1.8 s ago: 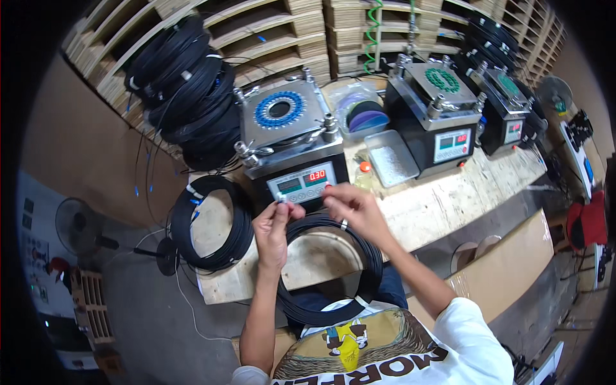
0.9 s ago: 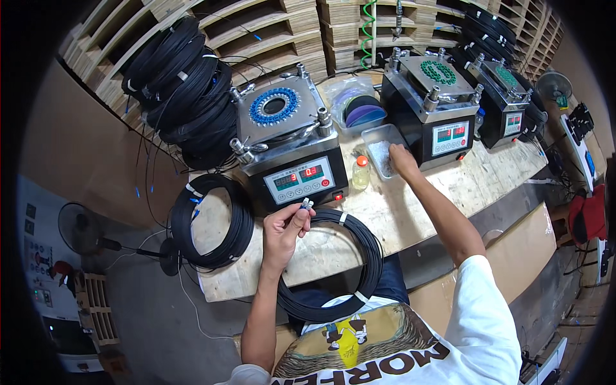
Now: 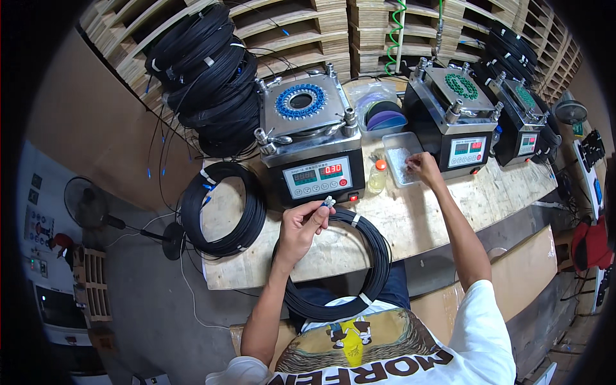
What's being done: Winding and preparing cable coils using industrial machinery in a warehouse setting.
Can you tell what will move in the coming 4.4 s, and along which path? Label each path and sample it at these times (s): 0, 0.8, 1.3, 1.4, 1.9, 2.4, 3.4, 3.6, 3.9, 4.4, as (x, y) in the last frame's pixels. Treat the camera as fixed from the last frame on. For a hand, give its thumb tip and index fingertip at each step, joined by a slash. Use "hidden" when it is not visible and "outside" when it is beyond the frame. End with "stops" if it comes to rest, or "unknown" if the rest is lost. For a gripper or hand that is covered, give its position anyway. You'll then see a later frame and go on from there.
right hand: (412, 162)/(409, 162) (367, 202)/(363, 192) (367, 208)/(362, 197) (367, 210)/(362, 198) (360, 212)/(355, 200) (397, 163)/(393, 153) (407, 170)/(407, 168) (408, 170)/(409, 167) (407, 168)/(411, 167) (410, 161)/(408, 157)

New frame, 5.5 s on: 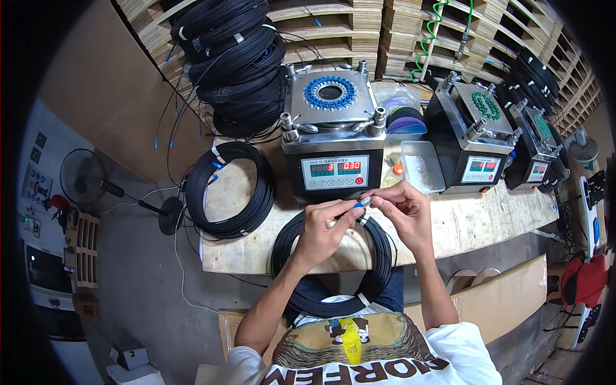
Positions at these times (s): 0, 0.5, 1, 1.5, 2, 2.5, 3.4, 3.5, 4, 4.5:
left hand: (362, 211)/(363, 204) (358, 206)/(359, 205) (327, 169)/(333, 168) (322, 197)/(318, 193) (302, 208)/(304, 203) (316, 215)/(311, 214) (309, 234)/(306, 229) (308, 234)/(305, 226) (317, 231)/(305, 220) (319, 233)/(311, 204)
right hand: (380, 198)/(380, 197) (369, 201)/(365, 190) (351, 208)/(347, 194) (346, 213)/(343, 207) (363, 207)/(360, 201) (366, 209)/(359, 204) (353, 232)/(351, 217) (350, 232)/(350, 221) (342, 228)/(353, 218) (343, 229)/(343, 211)

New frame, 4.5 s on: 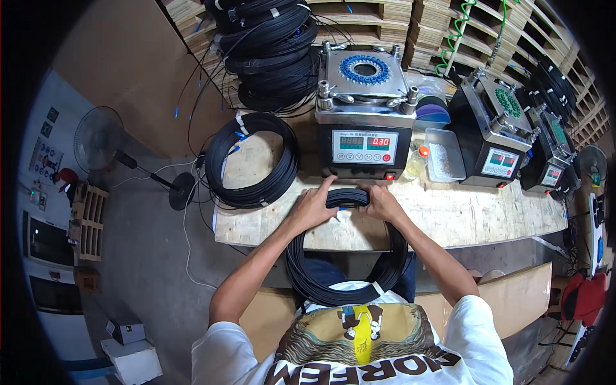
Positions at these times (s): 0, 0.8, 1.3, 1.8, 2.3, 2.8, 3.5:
black cable coil with blue connectors: (346, 246) (345, 245) (345, 244) (345, 243) (345, 242) (339, 238) (236, 27)
left hand: (339, 210)/(333, 180) (331, 211)/(345, 182) (326, 210)/(327, 200) (318, 203)/(320, 197) (326, 206)/(312, 188) (312, 195)/(297, 187) outside
right hand: (363, 209)/(364, 191) (370, 214)/(370, 189) (372, 206)/(375, 191) (371, 205)/(376, 193) (369, 205)/(374, 192) (362, 189)/(372, 178) outside

